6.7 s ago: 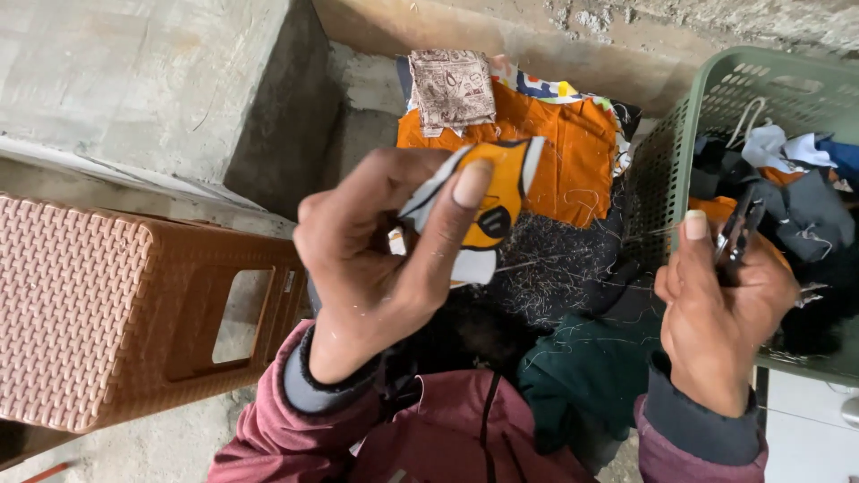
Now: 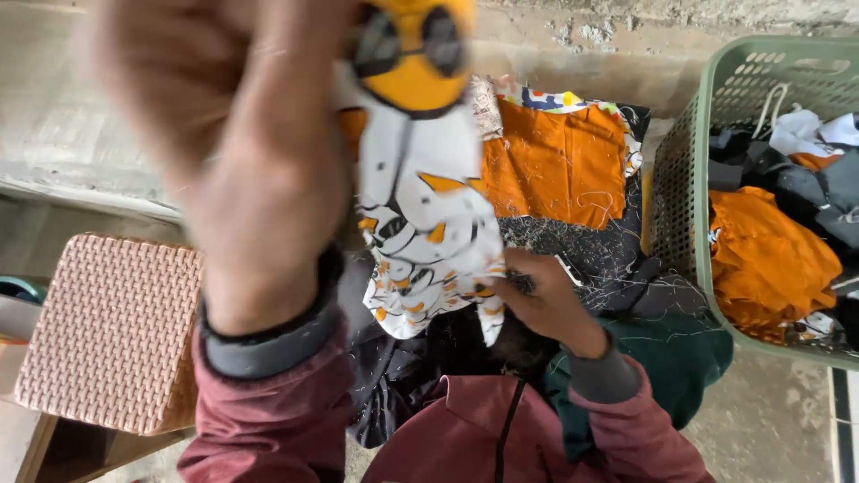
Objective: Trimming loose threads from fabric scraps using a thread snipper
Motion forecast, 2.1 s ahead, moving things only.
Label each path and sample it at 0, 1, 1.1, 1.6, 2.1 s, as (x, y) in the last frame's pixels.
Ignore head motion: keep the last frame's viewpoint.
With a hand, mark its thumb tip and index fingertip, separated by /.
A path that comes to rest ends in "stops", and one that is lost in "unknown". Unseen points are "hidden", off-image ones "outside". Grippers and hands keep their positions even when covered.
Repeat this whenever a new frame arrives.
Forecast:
white duck-print fabric scrap: (423, 221) (474, 297) (481, 299) (480, 286) (456, 275)
right hand: (486, 284)/(477, 263) (575, 332)/(558, 322) (567, 326)/(551, 320) (562, 361)/(559, 309) (595, 352)/(580, 303)

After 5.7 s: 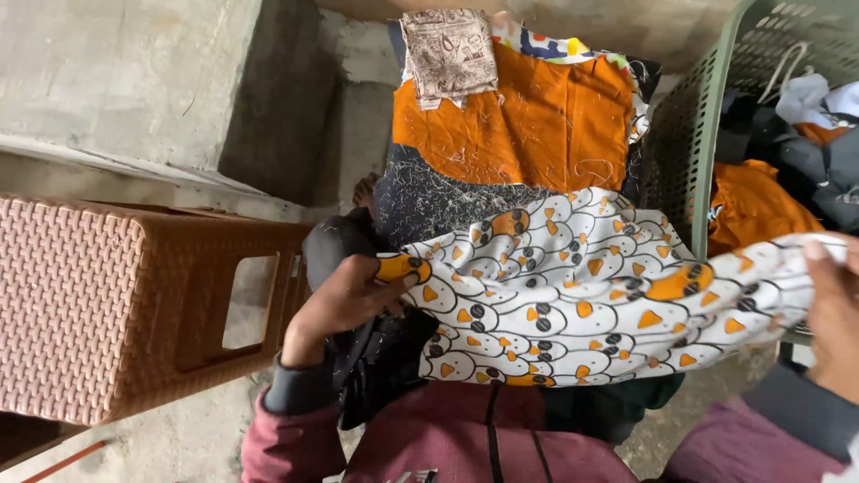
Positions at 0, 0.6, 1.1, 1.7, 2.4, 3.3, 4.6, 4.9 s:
white duck-print fabric scrap: (577, 295) (579, 285) (575, 284) (577, 282) (583, 288) (600, 288) (636, 305) (634, 314)
left hand: (411, 285)/(403, 296) (439, 263)/(414, 274) (446, 275)/(431, 272) (415, 258)/(409, 241) (448, 259)/(458, 259) (472, 254)/(473, 225) (554, 264)/(541, 247) (556, 264)/(551, 254)
right hand: (776, 238)/(797, 234) (495, 249)/(492, 228) (456, 264)/(451, 262) (495, 246)/(486, 246) (500, 263)/(490, 262) (505, 258)/(495, 256) (572, 257)/(563, 255) (564, 267)/(559, 266)

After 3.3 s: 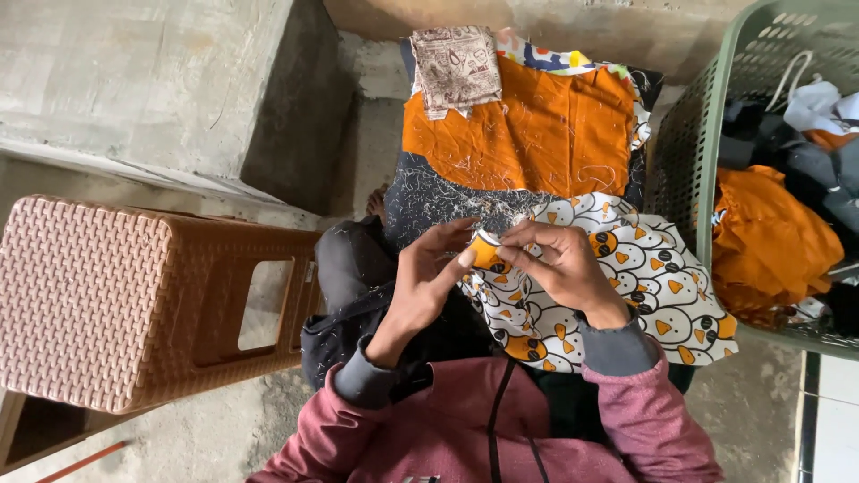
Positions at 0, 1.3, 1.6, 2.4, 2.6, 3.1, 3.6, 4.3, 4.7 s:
white duck-print fabric scrap: (597, 282) (631, 296) (628, 303) (560, 292) (546, 260) (531, 132) (511, 102) (541, 141) (469, 148)
left hand: (472, 249)/(475, 223) (549, 256)/(538, 241) (550, 255)/(546, 246) (477, 229)/(467, 226) (375, 140)/(366, 169) outside outside (233, 62)/(233, 63) (209, 32)/(202, 52)
right hand: (505, 254)/(496, 252) (567, 250)/(559, 249) (559, 260)/(555, 259) (572, 313)/(591, 297) (640, 308)/(670, 301) (768, 196)/outside (781, 142)/(792, 115) (788, 156)/(776, 159) (766, 216)/(753, 198)

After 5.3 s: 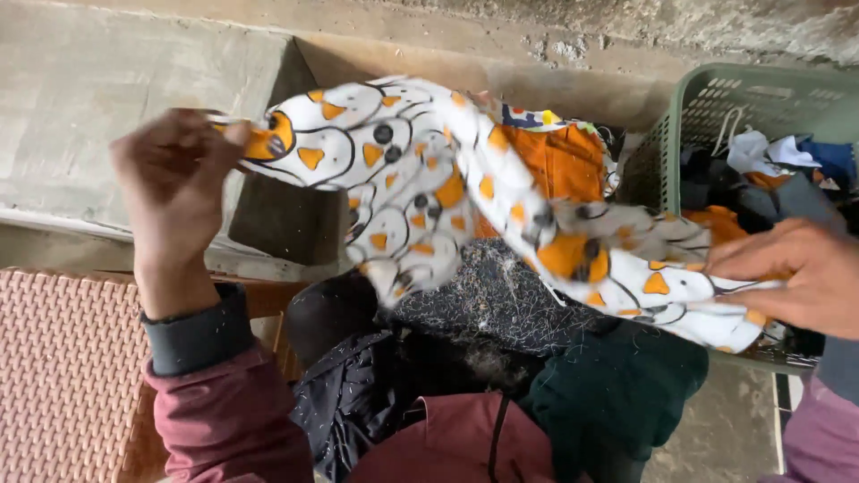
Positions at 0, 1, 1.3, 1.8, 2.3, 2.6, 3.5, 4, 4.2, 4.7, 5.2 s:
white duck-print fabric scrap: (470, 201) (518, 211) (495, 166) (484, 258) (482, 255) (490, 253) (493, 254) (517, 221) (508, 221) (480, 261) (476, 267)
left hand: (255, 139)/(242, 140) (248, 114)/(238, 142) (235, 112)/(224, 143) (297, 293)/(298, 299) (333, 239)/(329, 246) (364, 232)/(350, 219) (435, 264)/(425, 234) (438, 258)/(432, 261) (472, 248)/(482, 261) (440, 241)/(467, 249) (480, 238)/(489, 251)
right hand: (742, 281)/(705, 256) (718, 178)/(714, 164) (713, 168)/(708, 147) (649, 314)/(636, 291) (601, 227)/(607, 217) (591, 223)/(617, 221) (588, 241)/(604, 254) (618, 147)/(647, 158) (559, 161)/(565, 158) (510, 280)/(520, 266) (516, 261)/(509, 237)

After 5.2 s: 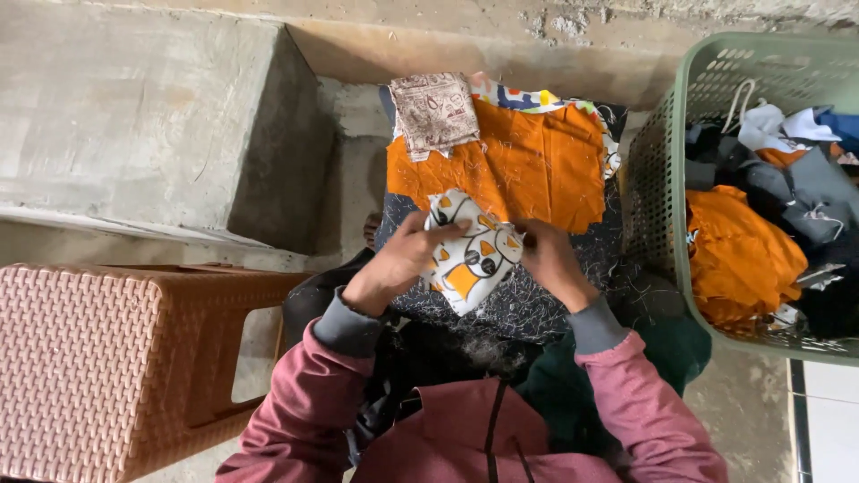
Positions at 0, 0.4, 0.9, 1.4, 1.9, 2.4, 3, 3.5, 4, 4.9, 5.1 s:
white duck-print fabric scrap: (470, 251) (409, 214) (384, 199) (440, 211) (459, 271) (492, 239) (428, 268) (423, 257) (432, 266) (447, 291) (444, 291)
left hand: (469, 221)/(480, 234) (401, 175)/(407, 182) (373, 161)/(388, 164) (429, 167)/(444, 167) (443, 246)/(450, 262) (455, 257)/(459, 189) (369, 157)/(401, 211) (394, 140)/(412, 196) (386, 146)/(421, 200) (408, 172)/(433, 235) (411, 174)/(437, 236)
right hand: (513, 243)/(506, 219) (552, 269)/(548, 266) (621, 306)/(621, 272) (578, 325)/(545, 257) (523, 216)/(518, 230) (491, 264)/(488, 256) (454, 347)/(465, 317) (479, 304)/(480, 296) (491, 306)/(501, 265) (498, 265)/(523, 203) (499, 287)/(512, 209)

